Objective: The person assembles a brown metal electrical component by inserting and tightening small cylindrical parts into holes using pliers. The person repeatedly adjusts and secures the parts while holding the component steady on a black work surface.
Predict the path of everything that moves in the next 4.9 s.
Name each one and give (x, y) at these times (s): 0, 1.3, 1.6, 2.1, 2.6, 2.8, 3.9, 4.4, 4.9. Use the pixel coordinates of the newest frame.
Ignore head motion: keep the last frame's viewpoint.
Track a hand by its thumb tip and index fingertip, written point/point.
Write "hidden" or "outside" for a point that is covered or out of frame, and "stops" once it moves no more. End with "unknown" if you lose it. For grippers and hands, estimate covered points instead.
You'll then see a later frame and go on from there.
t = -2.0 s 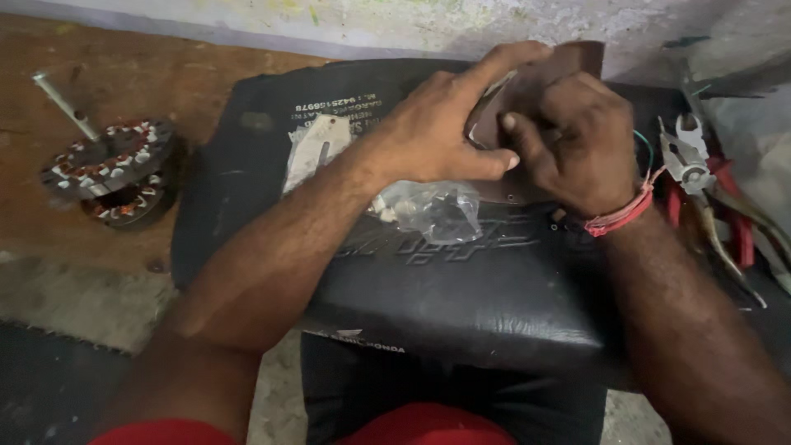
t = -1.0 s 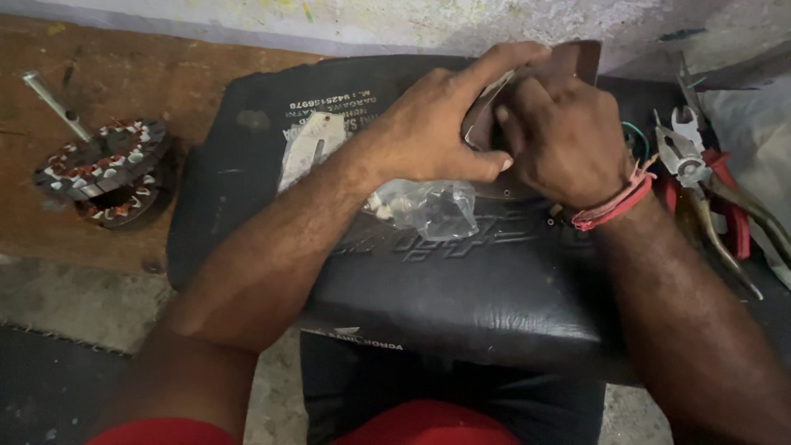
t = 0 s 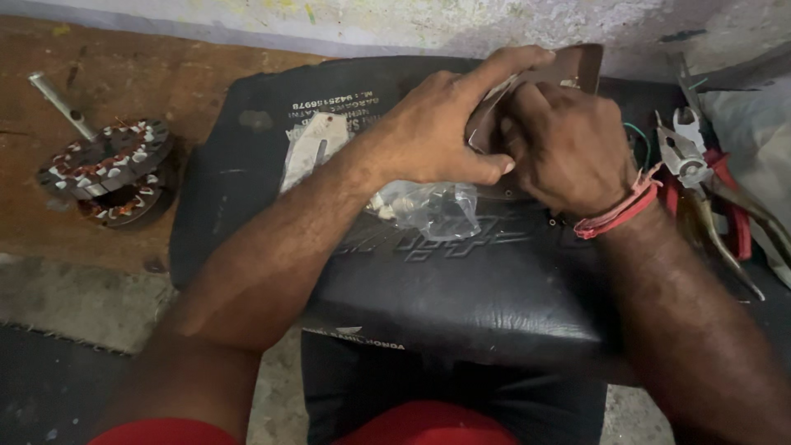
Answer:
brown metal iron housing: (550, 74) (530, 116) (529, 117) (535, 119) (537, 119) stops
combination pliers with dirty olive-yellow handles: (708, 197) (691, 198) (693, 198) (638, 193) (620, 156) (612, 159) (612, 159) (607, 171) (602, 183)
left hand: (493, 168)/(533, 56) (496, 171)/(535, 58) (494, 171)/(533, 60) (495, 174)/(539, 67) (501, 174)/(543, 64) (504, 175)/(542, 69) (507, 170)/(542, 61) stops
right hand: (506, 122)/(516, 112) (682, 222)/(720, 208) (694, 227)/(732, 197) (688, 251)/(665, 206) (644, 157)/(661, 116) (636, 152)/(675, 113) (641, 153)/(678, 96) (671, 140)/(703, 92) (681, 141)/(704, 92)

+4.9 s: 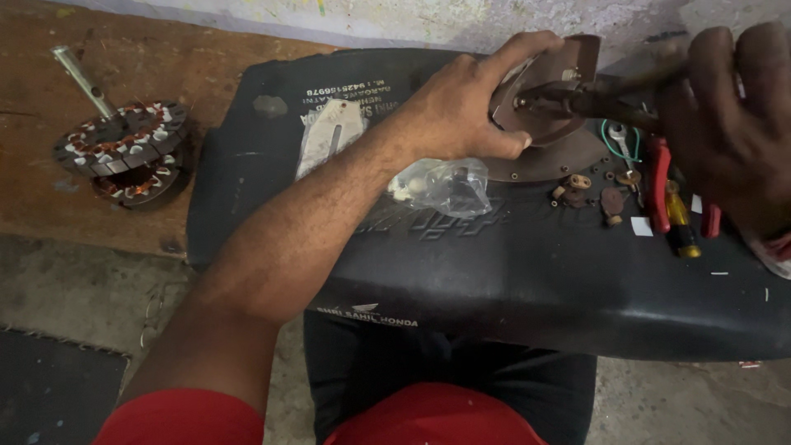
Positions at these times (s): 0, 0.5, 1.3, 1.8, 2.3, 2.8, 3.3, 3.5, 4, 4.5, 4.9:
brown metal iron housing: (546, 93) (552, 90) (547, 91) (544, 91) (542, 88) (541, 90) (540, 71) (540, 68) (547, 63) (544, 66) (540, 82)
combination pliers with dirty olive-yellow handles: (625, 101) (635, 124) (638, 91) (649, 89) (727, 163) (727, 148) stops
right hand: (672, 108)/(692, 62) (674, 173)/(676, 153) (635, 126)/(683, 77) (668, 139)/(690, 101) (707, 217)/(732, 208) (655, 174)/(681, 177) (526, 110)/(532, 88) (523, 107)/(526, 84) (521, 104)/(527, 91) (521, 123)/(519, 82) (551, 112)/(566, 102)

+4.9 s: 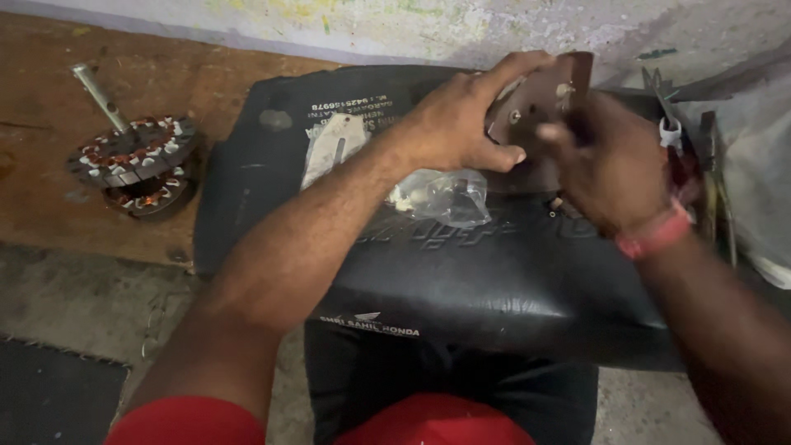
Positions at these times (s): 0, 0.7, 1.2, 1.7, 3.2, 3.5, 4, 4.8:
combination pliers with dirty olive-yellow handles: (717, 188) (725, 199) (681, 169) (622, 130) (620, 128) (622, 123) (609, 142) (735, 204)
right hand: (550, 132)/(564, 123) (712, 240)/(720, 237) (672, 223)/(664, 219) (644, 151)/(692, 116) (641, 145)/(667, 97) (664, 137)/(690, 93) (643, 171)/(652, 165) (704, 247)/(724, 243)

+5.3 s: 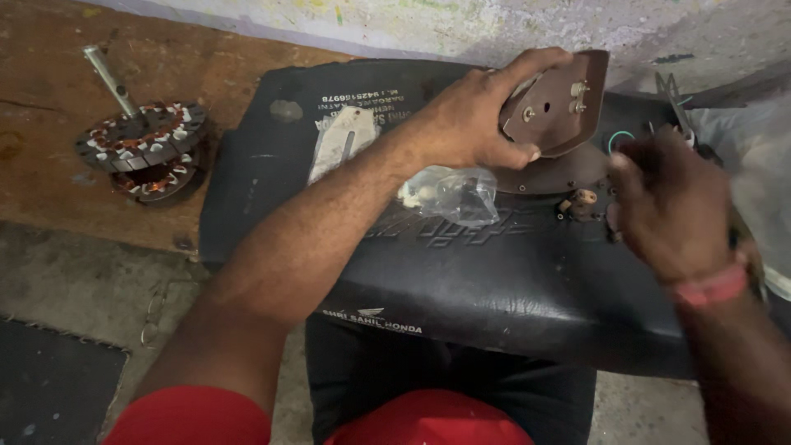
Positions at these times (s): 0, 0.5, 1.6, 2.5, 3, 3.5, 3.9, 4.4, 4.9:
combination pliers with dirty olive-yellow handles: (742, 232) (742, 232) (739, 216) (734, 177) (643, 160) (642, 115) (639, 112) (626, 133) (642, 111)
left hand: (531, 160)/(568, 54) (512, 158)/(550, 71) (532, 161)/(570, 50) (525, 162)/(561, 58) (528, 162)/(564, 53) (532, 160)/(568, 55) (530, 160)/(564, 59) (526, 160)/(560, 53) (531, 157)/(568, 48)
right hand: (611, 162)/(626, 156) (540, 119)/(546, 116) (720, 240)/(739, 243) (732, 205)/(730, 196) (681, 204)/(665, 166) (666, 136)/(648, 91) (660, 120)/(695, 86) (663, 164)/(666, 159) (667, 147)/(686, 86)

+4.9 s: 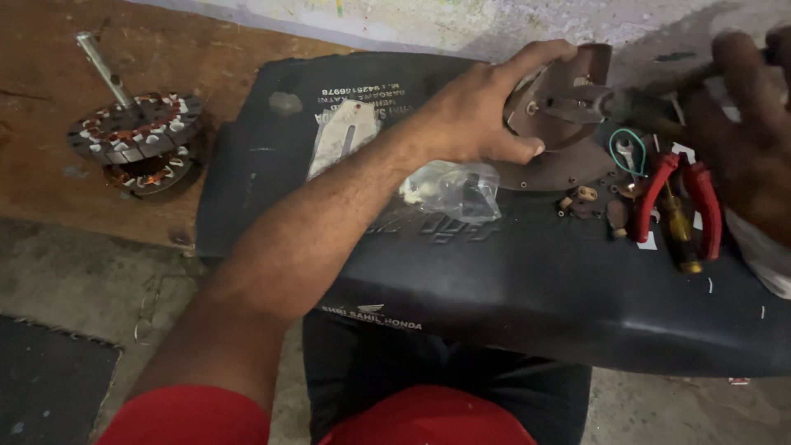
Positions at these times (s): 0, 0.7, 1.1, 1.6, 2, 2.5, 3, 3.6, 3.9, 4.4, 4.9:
brown metal iron housing: (557, 96) (563, 99) (557, 101) (562, 99) (561, 98) (557, 101) (562, 98) (562, 99) (588, 78) (583, 63) (567, 65)
combination pliers with dirty olive-yellow handles: (649, 109) (642, 119) (641, 142) (642, 111) (639, 105) (634, 131) (655, 112) (642, 114) (658, 125) (633, 158) (653, 124)
left hand: (534, 154)/(574, 44) (536, 156)/(566, 51) (533, 158)/(573, 51) (534, 156)/(566, 50) (531, 154)/(567, 51) (530, 159)/(566, 50) (539, 153)/(572, 44) (537, 157)/(570, 52) (553, 150)/(602, 41) (546, 144)/(576, 19) (537, 137)/(546, 11)
right hand: (673, 146)/(694, 83) (678, 152)/(663, 112) (676, 181)/(661, 157) (680, 119)/(699, 80) (670, 115)/(677, 86) (672, 149)/(686, 155) (676, 139)/(706, 101) (689, 153)/(698, 108) (689, 163)/(688, 143) (659, 176)/(646, 201) (647, 157)/(671, 124)

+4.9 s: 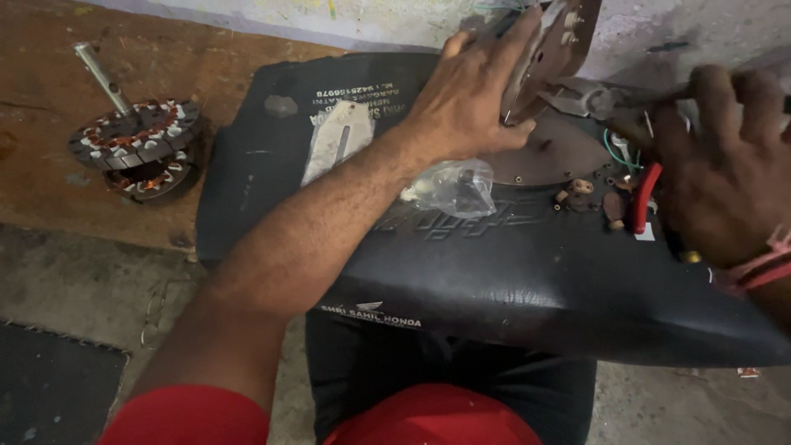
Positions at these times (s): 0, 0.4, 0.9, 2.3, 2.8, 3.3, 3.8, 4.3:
combination pliers with dirty olive-yellow handles: (640, 111) (627, 106) (627, 115) (634, 99) (629, 92) (630, 104) (628, 128) (647, 102)
left hand: (528, 130)/(531, 4) (530, 131)/(538, 13) (532, 133)/(547, 15) (534, 135)/(539, 9) (528, 134)/(537, 13) (526, 133)/(537, 14) (531, 130)/(555, 9) (532, 127)/(535, 6)
right hand: (636, 145)/(657, 110) (628, 137)/(674, 119) (631, 147)/(672, 137) (640, 133)/(688, 100) (656, 125)/(689, 92) (646, 173)/(667, 114) (641, 184)/(653, 171) (661, 139)/(683, 109)

